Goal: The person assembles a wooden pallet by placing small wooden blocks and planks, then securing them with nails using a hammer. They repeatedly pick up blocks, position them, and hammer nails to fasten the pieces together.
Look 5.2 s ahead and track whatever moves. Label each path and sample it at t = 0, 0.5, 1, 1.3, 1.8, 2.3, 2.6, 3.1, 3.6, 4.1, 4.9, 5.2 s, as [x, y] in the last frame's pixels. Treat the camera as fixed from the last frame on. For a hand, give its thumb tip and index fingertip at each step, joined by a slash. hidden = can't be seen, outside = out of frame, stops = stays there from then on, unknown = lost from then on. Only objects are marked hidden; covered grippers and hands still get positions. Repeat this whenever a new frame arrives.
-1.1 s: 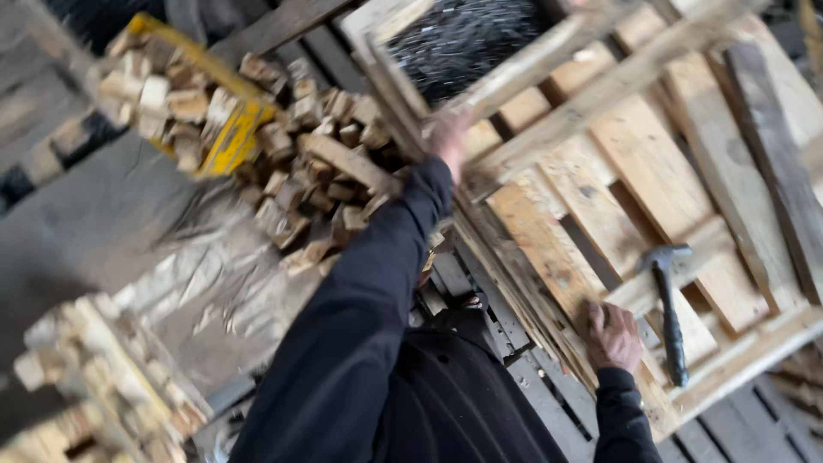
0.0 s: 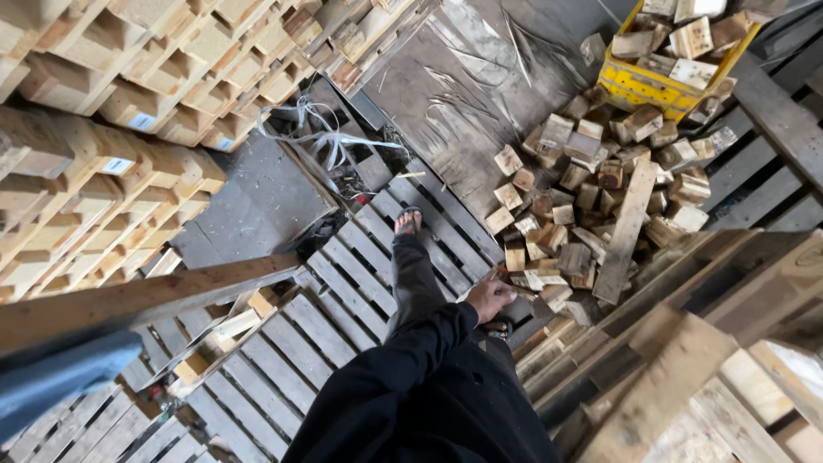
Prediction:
brown wooden plank with blocks attached: [653, 388] [514, 155] outside outside outside [369, 2] [368, 2] [365, 12] [365, 26] [362, 27] [359, 37] [359, 37]
left hand: [518, 293]/[516, 293] [348, 69]/[342, 65] outside outside unknown
right hand: [610, 345]/[609, 334] [527, 189]/[531, 188] outside outside/[406, 4] [371, 28]/[384, 42] [376, 28]/[378, 31] [365, 7]/[371, 23] [365, 12]/[371, 25] [364, 42]/[374, 48] [380, 30]/[379, 39] [445, 66]/[447, 73] [465, 158]/[466, 160]

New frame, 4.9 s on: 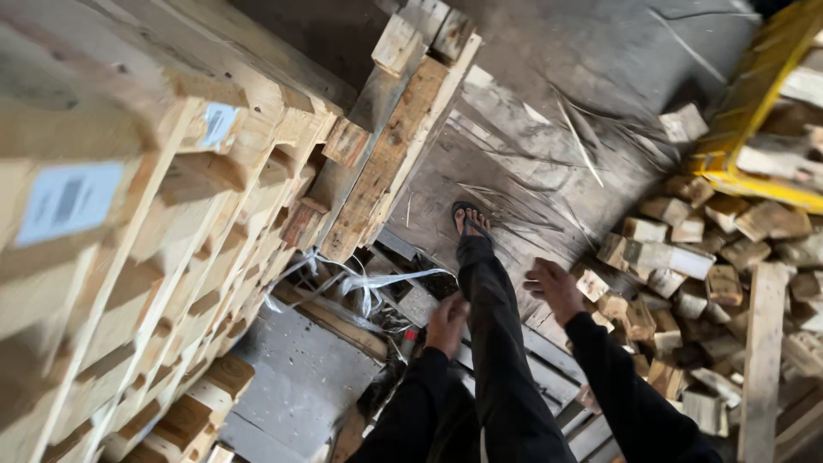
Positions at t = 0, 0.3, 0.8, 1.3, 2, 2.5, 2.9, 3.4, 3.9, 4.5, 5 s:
thin pale wooden plank: [764, 363] [764, 363] [764, 363] [764, 363] [764, 363] [764, 363] [723, 369] outside outside outside hidden
left hand: [469, 300]/[463, 286] [459, 405]/[452, 377] outside outside [618, 457]/[605, 435] [717, 439]/[698, 436] [694, 408]/[696, 428] outside outside outside outside
right hand: [533, 261]/[528, 253] [607, 425]/[595, 402] outside outside outside unknown

